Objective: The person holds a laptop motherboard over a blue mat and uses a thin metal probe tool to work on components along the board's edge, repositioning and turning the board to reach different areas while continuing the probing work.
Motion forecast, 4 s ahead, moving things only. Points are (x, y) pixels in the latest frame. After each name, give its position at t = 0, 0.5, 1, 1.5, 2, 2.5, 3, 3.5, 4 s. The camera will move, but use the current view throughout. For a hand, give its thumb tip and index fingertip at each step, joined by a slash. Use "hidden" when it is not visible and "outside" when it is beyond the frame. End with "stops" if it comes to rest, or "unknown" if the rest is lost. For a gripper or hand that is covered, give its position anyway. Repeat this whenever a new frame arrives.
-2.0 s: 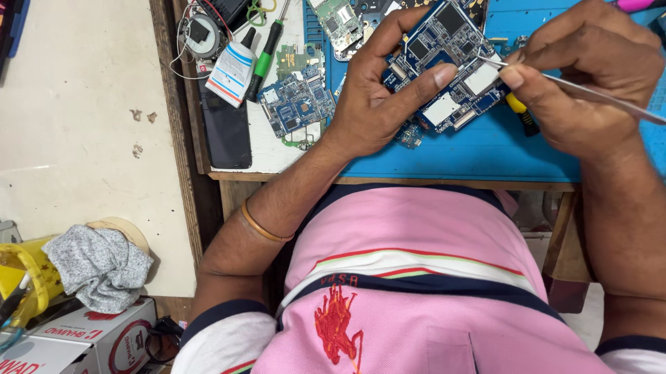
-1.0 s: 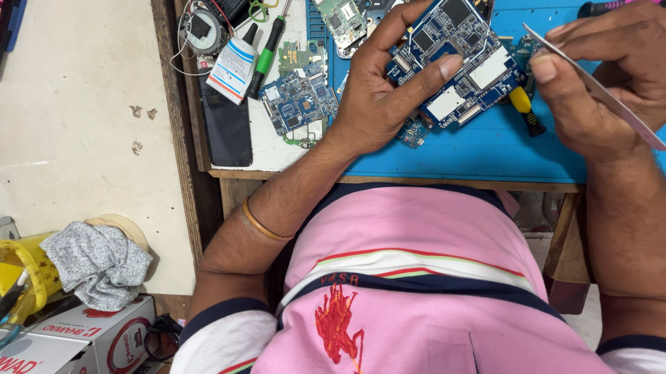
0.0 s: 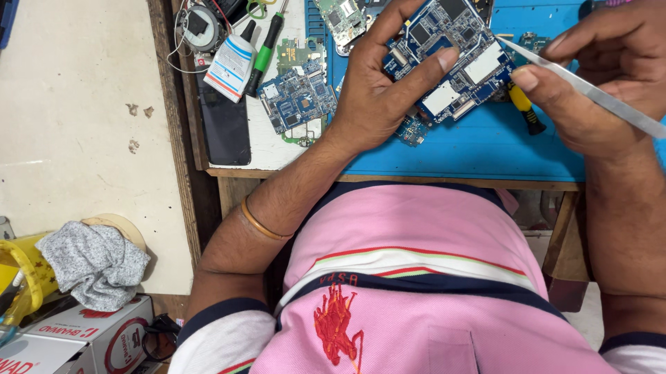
large blue circuit board: (448, 54) (502, 65) (504, 77) (498, 70) (496, 68) (498, 72) (510, 86) (530, 94) (528, 88)
metal tweezers: (583, 86) (631, 78) (630, 92) (626, 88) (627, 80) (631, 84) (636, 55) (648, 65) (652, 84)
left hand: (448, 61)/(442, 8) (498, 72)/(491, 34) (506, 90)/(495, 54) (500, 81)/(493, 43) (498, 80)/(491, 34) (501, 85)/(491, 51) (513, 98)/(507, 63) (532, 104)/(526, 73) (531, 96)/(524, 66)
right hand: (526, 73)/(558, 51) (592, 74)/(588, 63) (576, 87)/(586, 78) (576, 73)/(585, 71) (576, 71)/(581, 72) (573, 69)/(575, 73) (589, 64)/(574, 70) (613, 79)/(594, 84) (600, 86)/(600, 83)

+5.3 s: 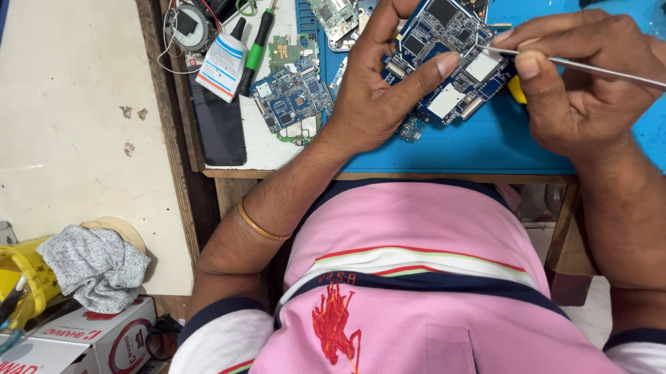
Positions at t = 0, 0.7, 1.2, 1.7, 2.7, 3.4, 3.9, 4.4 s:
large blue circuit board: (446, 55) (448, 54) (434, 61) (441, 53) (411, 27) stops
metal tweezers: (578, 66) (579, 68) (564, 41) (582, 42) (554, 73) (535, 71) (537, 72) (542, 66)
left hand: (450, 67)/(441, 21) (450, 64)/(442, 16) (440, 75)/(427, 17) (442, 66)/(437, 16) (418, 41)/outside (415, 43)/outside (418, 43)/outside (415, 42)/outside
right hand: (520, 56)/(524, 55) (511, 52)/(525, 50) (514, 46)/(513, 47) (527, 50)/(528, 44) (505, 57)/(510, 44) (501, 58)/(501, 40) (491, 62)/(498, 46) (485, 54)/(502, 46)

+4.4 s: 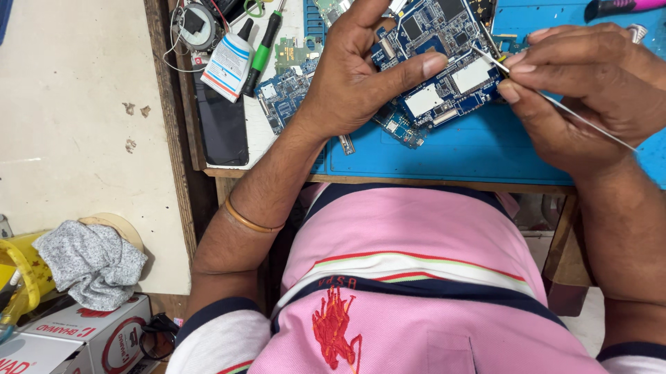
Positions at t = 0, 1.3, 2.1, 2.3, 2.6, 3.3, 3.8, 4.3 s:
metal tweezers: (552, 99) (570, 79) (543, 98) (533, 106) (508, 121) (569, 61) (568, 93) (556, 110)
right hand: (499, 82)/(516, 77) (521, 71)/(534, 69) (501, 82)/(514, 74) (486, 79)/(501, 79) (471, 81)/(488, 87) (527, 61)/(537, 58) (519, 80)/(534, 69) (504, 92)/(524, 85)

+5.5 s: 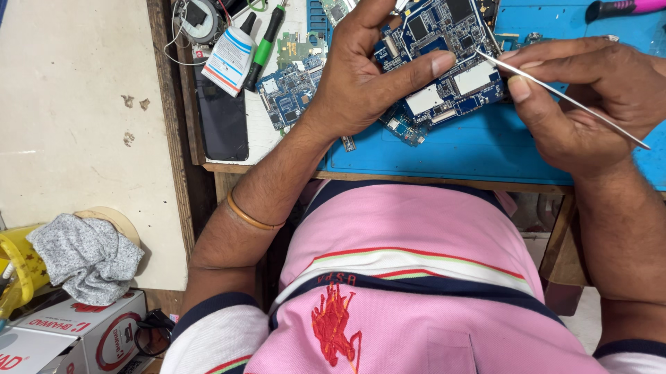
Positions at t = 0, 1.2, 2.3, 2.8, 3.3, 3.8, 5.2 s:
large blue circuit board: (438, 53) (432, 53) (436, 49) (429, 49) (446, 71) (474, 66) (456, 55)
metal tweezers: (562, 96) (569, 74) (582, 92) (601, 85) (558, 97) (587, 84) (586, 87)
left hand: (441, 68)/(435, 2) (437, 67)/outside (438, 60)/(439, 1) (439, 59)/(435, 9) (459, 82)/(462, 19) (461, 83)/(465, 9) (436, 50)/outside
right hand: (514, 75)/(526, 71) (514, 63)/(523, 65) (541, 73)/(542, 70) (544, 70)/(544, 61) (505, 75)/(502, 68) (522, 54)/(523, 67) (526, 73)/(525, 67)

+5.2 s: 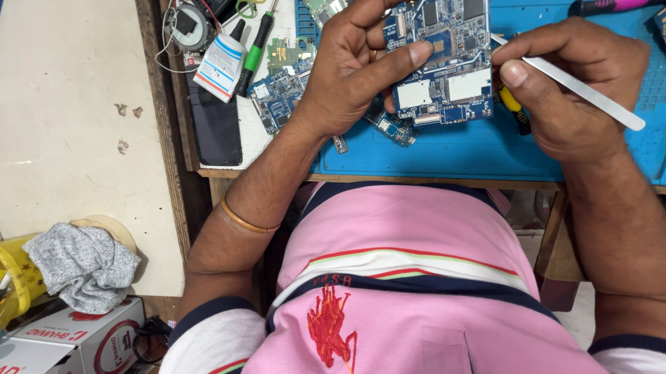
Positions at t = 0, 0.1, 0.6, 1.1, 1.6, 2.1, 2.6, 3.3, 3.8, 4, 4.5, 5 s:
large blue circuit board: (439, 54) (438, 55) (437, 53) (439, 38) (438, 39) (430, 48) (435, 48) (430, 49) (429, 53) (429, 52) stops
metal tweezers: (567, 81) (566, 82) (564, 84) (566, 76) (562, 75) (569, 65) (562, 85) (532, 97) (556, 70) (557, 63) (550, 76) (528, 90)
left hand: (418, 50)/outside (418, 53)/outside (420, 50)/(419, 2) (417, 39)/outside (420, 41)/outside (425, 51)/outside (426, 54)/outside (426, 54)/outside (425, 57)/outside (424, 55)/outside (423, 54)/outside (418, 56)/outside
right hand: (508, 69)/(507, 63) (505, 71)/(506, 60) (501, 72)/(505, 56) (512, 72)/(513, 53) (512, 69)/(515, 52) (506, 67)/(506, 45) (511, 74)/(511, 60) (490, 75)/(497, 66) (505, 70)/(504, 61) (509, 68)/(509, 59) (505, 68)/(516, 51) (483, 65)/(505, 57)

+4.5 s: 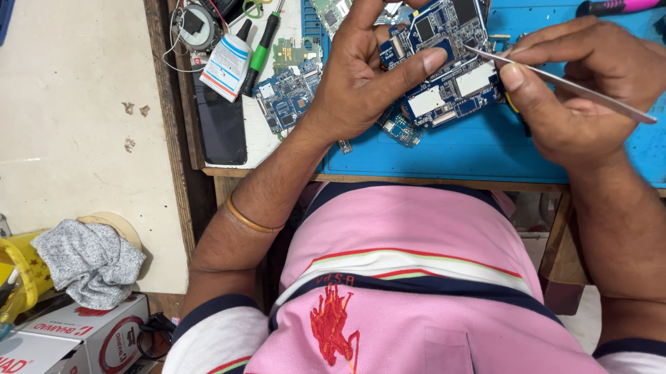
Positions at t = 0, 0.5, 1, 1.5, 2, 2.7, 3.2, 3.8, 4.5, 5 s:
metal tweezers: (560, 82) (538, 96) (548, 88) (566, 71) (566, 66) (564, 81) (561, 81) (546, 91) (552, 91) (542, 95)
left hand: (433, 59)/outside (428, 61)/outside (429, 62)/outside (429, 62)/outside (435, 63)/(427, 5) (424, 61)/outside (424, 60)/outside (422, 55)/outside (423, 58)/outside (429, 62)/outside
right hand: (515, 74)/(526, 57) (493, 70)/(515, 63) (498, 67)/(520, 67) (519, 61)/(533, 62) (524, 66)/(529, 68) (511, 75)/(525, 69) (522, 68)/(522, 62) (500, 74)/(505, 63) (501, 76)/(523, 65) (491, 77)/(515, 72)

